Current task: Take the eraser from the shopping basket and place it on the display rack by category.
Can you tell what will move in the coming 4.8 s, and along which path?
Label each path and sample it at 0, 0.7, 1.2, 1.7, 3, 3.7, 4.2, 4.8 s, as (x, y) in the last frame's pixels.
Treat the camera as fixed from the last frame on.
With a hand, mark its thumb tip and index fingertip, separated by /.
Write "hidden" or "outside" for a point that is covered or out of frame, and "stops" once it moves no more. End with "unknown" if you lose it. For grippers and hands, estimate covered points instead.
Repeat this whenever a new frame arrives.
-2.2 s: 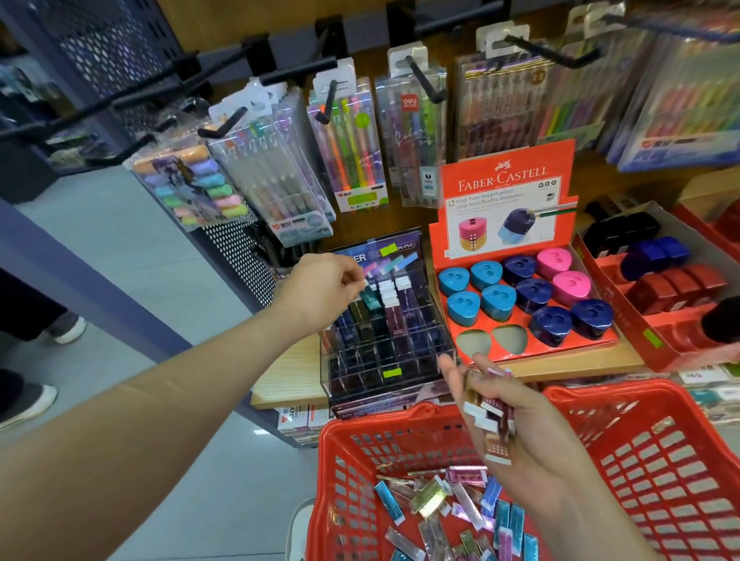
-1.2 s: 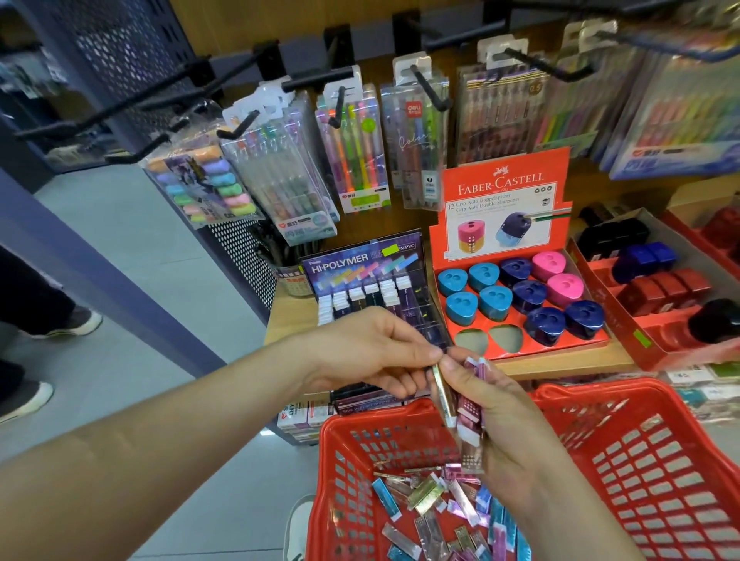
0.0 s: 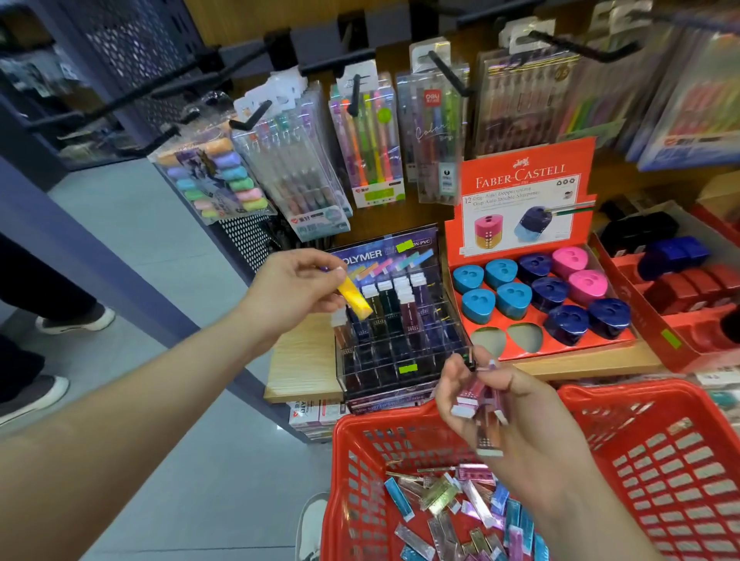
bunch of pink and gold erasers: (481, 411) (497, 412) (505, 402) (512, 417) (529, 455) (534, 420) (527, 414) hidden
gold eraser: (354, 296) (374, 303) hidden hidden hidden hidden hidden hidden
pink eraser: (468, 398) (476, 377) (463, 349) (401, 317) hidden hidden hidden hidden
pink eraser: hidden hidden (508, 370) (507, 384) (472, 354) (410, 302) (412, 315) hidden
pink eraser: hidden hidden hidden hidden hidden (523, 389) (509, 359) (489, 373)
copper eraser: (489, 433) (516, 466) (515, 471) (522, 472) (543, 486) (545, 442) (545, 469) (552, 473)
left hand: (344, 276)/(347, 273) (374, 293)/(373, 287) (407, 290)/(409, 302) (386, 293)/(396, 295) (437, 293)/(433, 308) (404, 287)/(410, 284) (412, 297)/(413, 288) (449, 295)/(452, 310)
right hand: (469, 368)/(462, 336) (472, 370)/(450, 363) (464, 360)/(463, 369) (488, 364)/(453, 362) (477, 381)/(470, 392) (509, 385)/(495, 356) (511, 376)/(498, 369) (498, 375)/(500, 382)

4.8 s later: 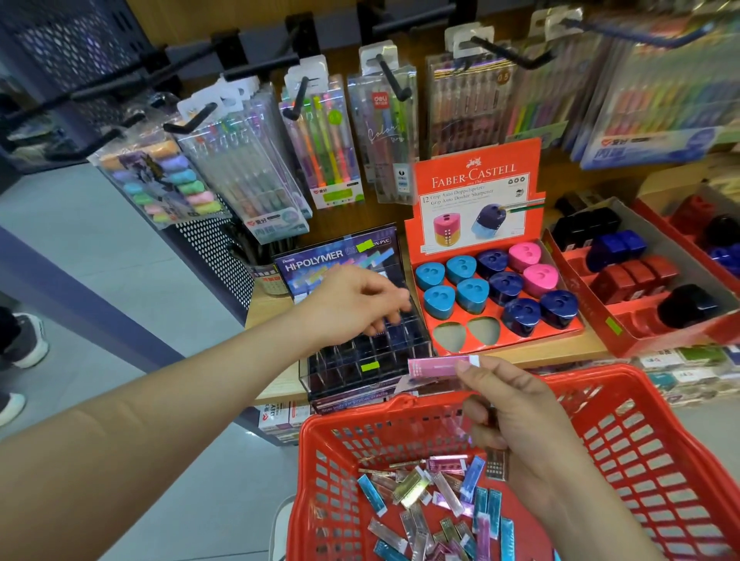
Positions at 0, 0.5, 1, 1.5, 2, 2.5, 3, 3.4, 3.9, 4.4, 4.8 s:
pink eraser: (441, 367) (431, 396) (372, 306) (377, 320) (375, 320) (374, 320) (374, 320) (374, 320) (374, 320) (374, 320) hidden
copper eraser: (496, 458) (485, 446) (472, 399) (464, 378) (448, 395) (375, 354) (296, 305) (300, 330) (303, 331) (303, 331) hidden
left hand: (404, 293)/(408, 307) (445, 355)/(454, 354) (370, 284)/(373, 282) (378, 305)/(373, 303) (437, 338)/(438, 362) (349, 340)/(355, 327) (278, 284)/(280, 285) (297, 314)/(297, 309) (290, 306)/(300, 300) (421, 536)/(409, 535) outside
right hand: (449, 368)/(451, 375) (428, 370)/(444, 338) (476, 386)/(488, 346) (481, 354)/(462, 341) (427, 371)/(447, 331) (380, 369)/(379, 364) (422, 354)/(412, 326) (424, 364)/(415, 333) (449, 371)/(428, 342) (521, 504)/(507, 478) (457, 534)/(483, 497)

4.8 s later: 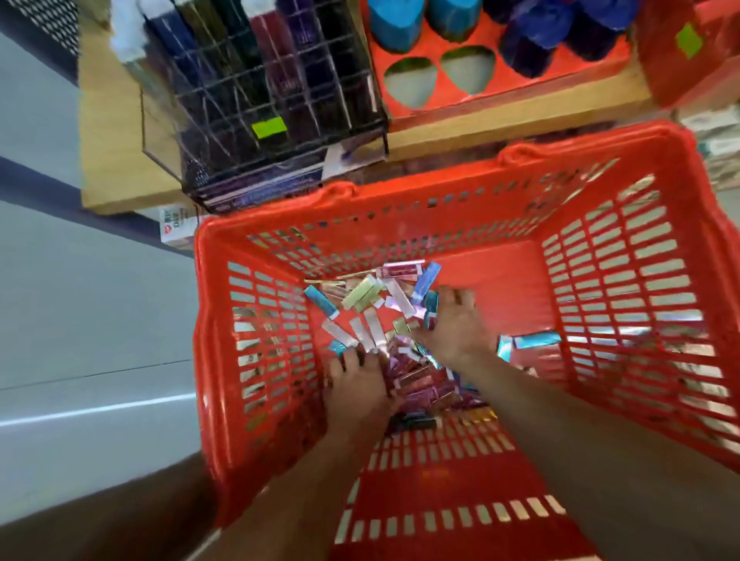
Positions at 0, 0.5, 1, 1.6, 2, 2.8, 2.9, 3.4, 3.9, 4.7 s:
bunch of green, gold and pink erasers: hidden (422, 322) (466, 354) (474, 356) (490, 350) (581, 479) (550, 435) (428, 228) (459, 193) (425, 187)
pink eraser: hidden hidden hidden hidden (423, 264) hidden (300, 198) outside outside hidden
gold eraser: hidden hidden hidden hidden hidden hidden (477, 326) (382, 159) (422, 127) (361, 54)
copper eraser: hidden hidden hidden hidden hidden (600, 481) (561, 436) (439, 220) (468, 193) (428, 165)
left hand: (404, 397)/(373, 359) (394, 397)/(397, 392) (403, 335)/(389, 332) (439, 312)/(446, 326) (404, 212)/(422, 201) unknown
right hand: (408, 331)/(437, 298) (413, 333)/(417, 327) (449, 324)/(447, 336) (439, 288)/(426, 329) (441, 297)/(409, 266) unknown

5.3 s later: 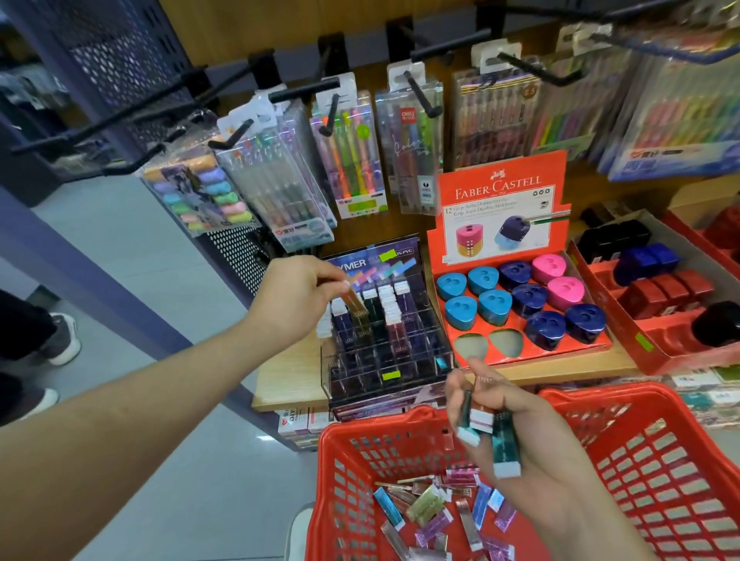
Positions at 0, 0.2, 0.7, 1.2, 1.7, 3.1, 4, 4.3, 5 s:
bunch of green, gold and pink erasers: (490, 428) (488, 428) (486, 430) (475, 436) (477, 430) (465, 460) (484, 437) (490, 446) hidden
gold eraser: (353, 302) (353, 309) (361, 326) (357, 317) (357, 317) (357, 317) hidden hidden hidden
copper eraser: (480, 405) (475, 390) (462, 383) (449, 363) (323, 308) (325, 344) hidden hidden hidden
pink eraser: hidden hidden (482, 418) (473, 409) (461, 393) (427, 410) (366, 332) (384, 320) (398, 335)
teal green eraser: (467, 416) (473, 435) (481, 453) (467, 452) (470, 428) (466, 460) (473, 425) (478, 435) (478, 407)
teal green eraser: (505, 443) (506, 449) (505, 462) (486, 464) (487, 448) (474, 483) (488, 446) (498, 451) (505, 449)
left hand: (347, 282)/(349, 280) (350, 287)/(349, 285) (366, 305)/(361, 297) (436, 384)/(428, 376) (311, 292)/(315, 286) (325, 330)/(321, 325) (353, 313)/(353, 312) (373, 307)/(371, 307) (400, 321)/(393, 316)
right hand: (468, 402)/(455, 347) (463, 386)/(451, 351) (459, 367)/(437, 359) (438, 362)/(434, 368) (453, 374)/(438, 351) (428, 397)/(424, 398) (455, 387)/(457, 364) (460, 421)/(464, 365) (500, 356)/(460, 347)

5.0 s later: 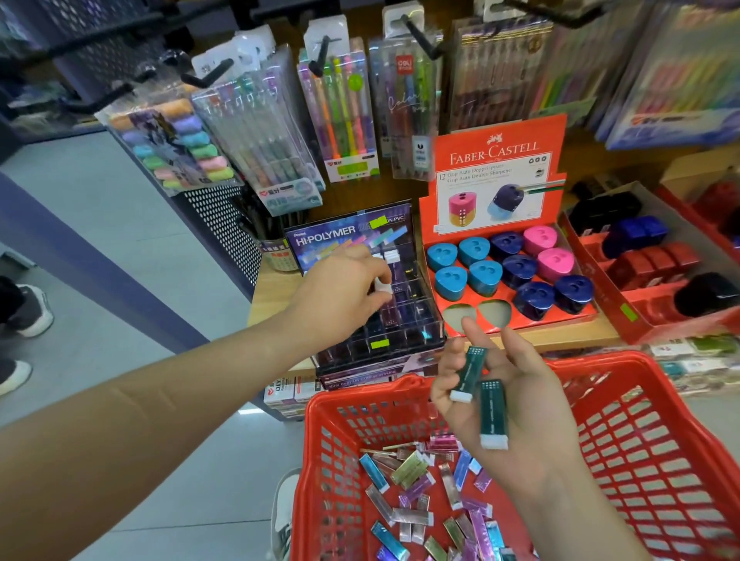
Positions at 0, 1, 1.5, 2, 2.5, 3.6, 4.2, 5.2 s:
teal green eraser: (468, 374) (422, 356) (319, 279) (333, 264) (363, 280) hidden hidden hidden
teal green eraser: (494, 413) (477, 373) (451, 376) (461, 360) (446, 359) (351, 264) (364, 282) hidden
left hand: (391, 289)/(384, 284) (406, 336)/(404, 335) (304, 259)/(309, 258) (320, 248)/(324, 247) (363, 254)/(362, 253) (347, 244)/(347, 244) (366, 261)/(362, 256) outside/(451, 537)
right hand: (493, 322)/(452, 314) (434, 361)/(433, 364) (446, 379)/(438, 333) (455, 357)/(444, 340) (461, 365)/(456, 335) (446, 348)/(440, 316) (449, 356)/(438, 329) outside/(557, 524)

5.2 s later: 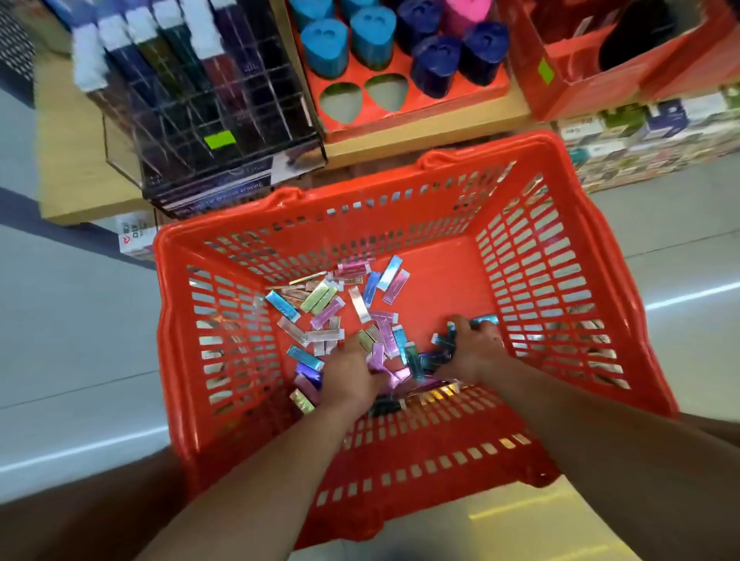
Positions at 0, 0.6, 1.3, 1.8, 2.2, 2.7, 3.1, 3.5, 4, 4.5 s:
bunch of blue and teal erasers: (444, 347) (422, 351) (412, 237) (352, 175) (329, 147) (343, 154) (357, 149) (365, 152) (368, 143) (281, 175)
pink eraser: hidden hidden (344, 209) (280, 132) outside (195, 44) (205, 55) (219, 77) (192, 56) (147, 21)
copper eraser: hidden hidden (368, 263) (326, 216) (299, 146) (312, 157) (321, 143) (338, 142) (302, 109) (200, 107)
left hand: (391, 378)/(360, 345) (379, 350)/(384, 343) (365, 218)/(371, 199) (237, 117)/(232, 95) outside (180, 3)/outside (192, 7)/outside (210, 35)/(220, 32) (229, 14)/(226, 20) (159, 65)/(159, 71)
right hand: (434, 373)/(452, 318) (418, 362)/(414, 358) (374, 220)/(347, 224) (286, 96)/(255, 122) (290, 71)/(272, 75) (311, 107)/(291, 77) (303, 123)/(290, 113) (323, 113)/(311, 126) (310, 113)/(319, 107) (219, 104)/(215, 130)

